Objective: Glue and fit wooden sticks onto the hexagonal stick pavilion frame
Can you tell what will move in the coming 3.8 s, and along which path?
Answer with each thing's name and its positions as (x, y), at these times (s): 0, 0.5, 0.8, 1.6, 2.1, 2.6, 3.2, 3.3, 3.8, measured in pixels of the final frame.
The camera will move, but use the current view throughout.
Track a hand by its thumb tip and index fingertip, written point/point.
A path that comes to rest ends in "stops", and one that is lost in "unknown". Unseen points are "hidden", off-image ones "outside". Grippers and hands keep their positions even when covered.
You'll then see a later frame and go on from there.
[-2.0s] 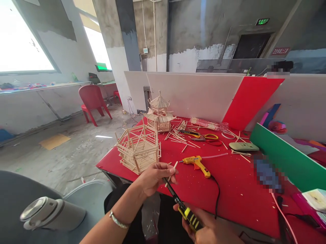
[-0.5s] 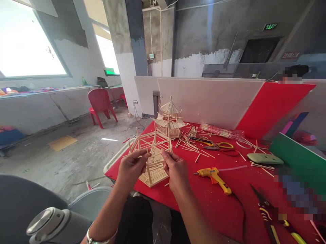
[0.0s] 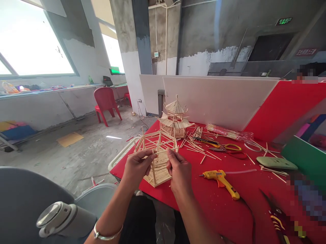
yellow hot glue gun: (220, 178) (220, 178) (220, 178) (220, 178) (219, 177) (232, 168) (199, 155) (198, 155) (212, 153)
short wooden stick: (161, 152) (162, 151) (162, 152) (169, 165) (161, 165) (159, 163) (164, 168) (164, 167) hidden
left hand: (158, 154)/(156, 154) (159, 154)/(155, 154) (158, 154)/(155, 155) (167, 169)/(169, 166) (163, 168)/(162, 167) (162, 163)/(159, 164) (169, 172)/(166, 172) (169, 174)/(166, 173) (168, 162)/(170, 166)
right hand: (168, 148)/(168, 159) (168, 149)/(168, 160) (168, 149)/(167, 159) (169, 164)/(163, 172) (233, 191)/(232, 183) (228, 181)/(226, 178) (193, 167)/(201, 161) (193, 166)/(202, 158) (207, 163)/(218, 156)

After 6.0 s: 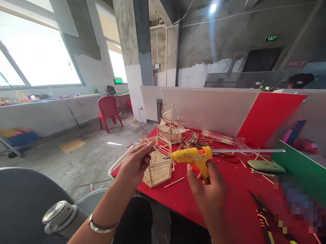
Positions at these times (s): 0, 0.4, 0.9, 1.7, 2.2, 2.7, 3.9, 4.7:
yellow hot glue gun: (198, 157) (202, 158) (203, 159) (213, 178) (210, 188) stops
short wooden stick: (157, 150) (161, 151) (160, 152) (159, 146) hidden hidden (158, 156) (158, 154)
left hand: (154, 144)/(152, 146) (153, 147)/(152, 149) (153, 148)/(152, 149) (160, 150)/(160, 150) (164, 155)/(168, 157) (163, 159)/(168, 150) (155, 160)/(150, 155) (153, 157)/(150, 156)
right hand: (192, 166)/(198, 164) (196, 166)/(203, 167) (197, 166)/(203, 166) (211, 184)/(217, 181) (174, 165)/(170, 169) (166, 153)/(164, 162) stops

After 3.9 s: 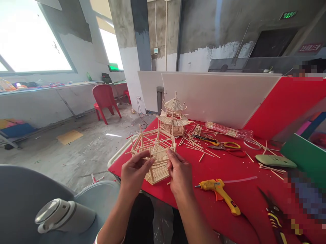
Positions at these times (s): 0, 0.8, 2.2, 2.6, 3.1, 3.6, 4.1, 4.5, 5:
thin wooden stick: (177, 184) (177, 184) (177, 184) (177, 184) (177, 184) (177, 184) (177, 184) (185, 175) (195, 183)
left hand: (155, 160)/(149, 152) (154, 156)/(150, 153) (154, 152)/(151, 152) (154, 152)/(151, 150) (156, 154)/(150, 149) (155, 154)/(151, 151) (150, 167)/(150, 164) (178, 183)/(181, 180) (186, 187)/(192, 187)
right hand: (168, 148)/(169, 160) (168, 148)/(168, 160) (167, 148)/(167, 158) (168, 148)/(167, 159) (168, 148)/(166, 157) (169, 152)/(167, 158) (188, 175)/(184, 174) (212, 194)/(208, 187) (205, 188)/(198, 181)

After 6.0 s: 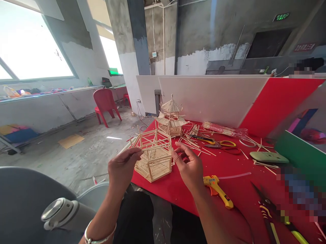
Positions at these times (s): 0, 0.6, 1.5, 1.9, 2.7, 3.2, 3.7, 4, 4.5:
scissors with yellow and red handles: (222, 146) (222, 146) (222, 146) (222, 143) (241, 189) (226, 214) (227, 173) (228, 158) (222, 156)
thin wooden stick: (154, 148) (158, 148) (230, 186) (206, 155) (235, 200) outside (222, 153) (219, 141) (204, 155)
left hand: (141, 152)/(141, 150) (143, 154)/(143, 155) (225, 186)/(216, 181) (205, 160)/(200, 159) (211, 184)/(209, 182) (203, 211)/(205, 212) (214, 155)/(211, 161) (213, 142)/(209, 145) (196, 160)/(197, 163)
right hand: (175, 152)/(175, 143) (175, 152)/(175, 144) (248, 179)/(244, 174) (223, 146)/(225, 142) (237, 206)/(239, 189) (231, 240)/(243, 230) (228, 178)/(233, 179) (220, 155)/(227, 162) (221, 159)/(224, 155)

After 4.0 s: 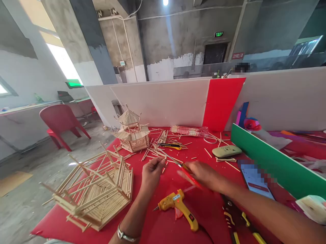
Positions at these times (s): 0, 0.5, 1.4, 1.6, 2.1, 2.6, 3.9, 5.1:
scissors with yellow and red handles: (187, 171) (189, 164) (189, 168) stops
thin wooden stick: (165, 161) (140, 193) (98, 204) (92, 201) (86, 191) (88, 188) (78, 196) (69, 201)
left hand: (166, 159)/(166, 162) (138, 198)/(142, 198) (81, 217)/(89, 215) (73, 213)/(80, 210) (67, 202)/(71, 201) (72, 198)/(75, 197) (59, 206)/(65, 199) (50, 211)/(58, 208)
right hand: (178, 171)/(188, 176) (187, 169)/(191, 162) (118, 200)/(120, 176) (91, 203)/(99, 200) (90, 198)/(91, 169) (88, 195)/(87, 168) (91, 189)/(85, 171) (87, 191)/(82, 175)

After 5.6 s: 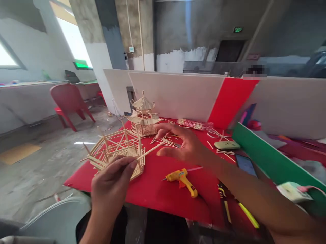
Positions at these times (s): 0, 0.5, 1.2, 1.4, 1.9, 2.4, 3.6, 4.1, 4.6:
black and yellow pliers: (226, 193) (227, 190) (227, 190) (225, 183) (171, 183) (171, 209) (171, 186) stops
thin wooden stick: (150, 151) (186, 157) (205, 162) (192, 152) (167, 145) (179, 151) (173, 156) (174, 156) (176, 156)
left hand: (136, 162)/(134, 160) (182, 165)/(177, 165) (203, 173)/(195, 171) (191, 163)/(184, 161) (165, 162)/(161, 160) (169, 164)/(168, 163) (162, 164)/(166, 166) (161, 163)/(165, 163) (161, 162)/(158, 178)
right hand: (160, 147)/(155, 127) (217, 187)/(219, 175) (242, 202)/(235, 195) (247, 191)/(228, 198) (186, 193)/(171, 196) (167, 214)/(154, 202) (172, 216)/(163, 177) unknown

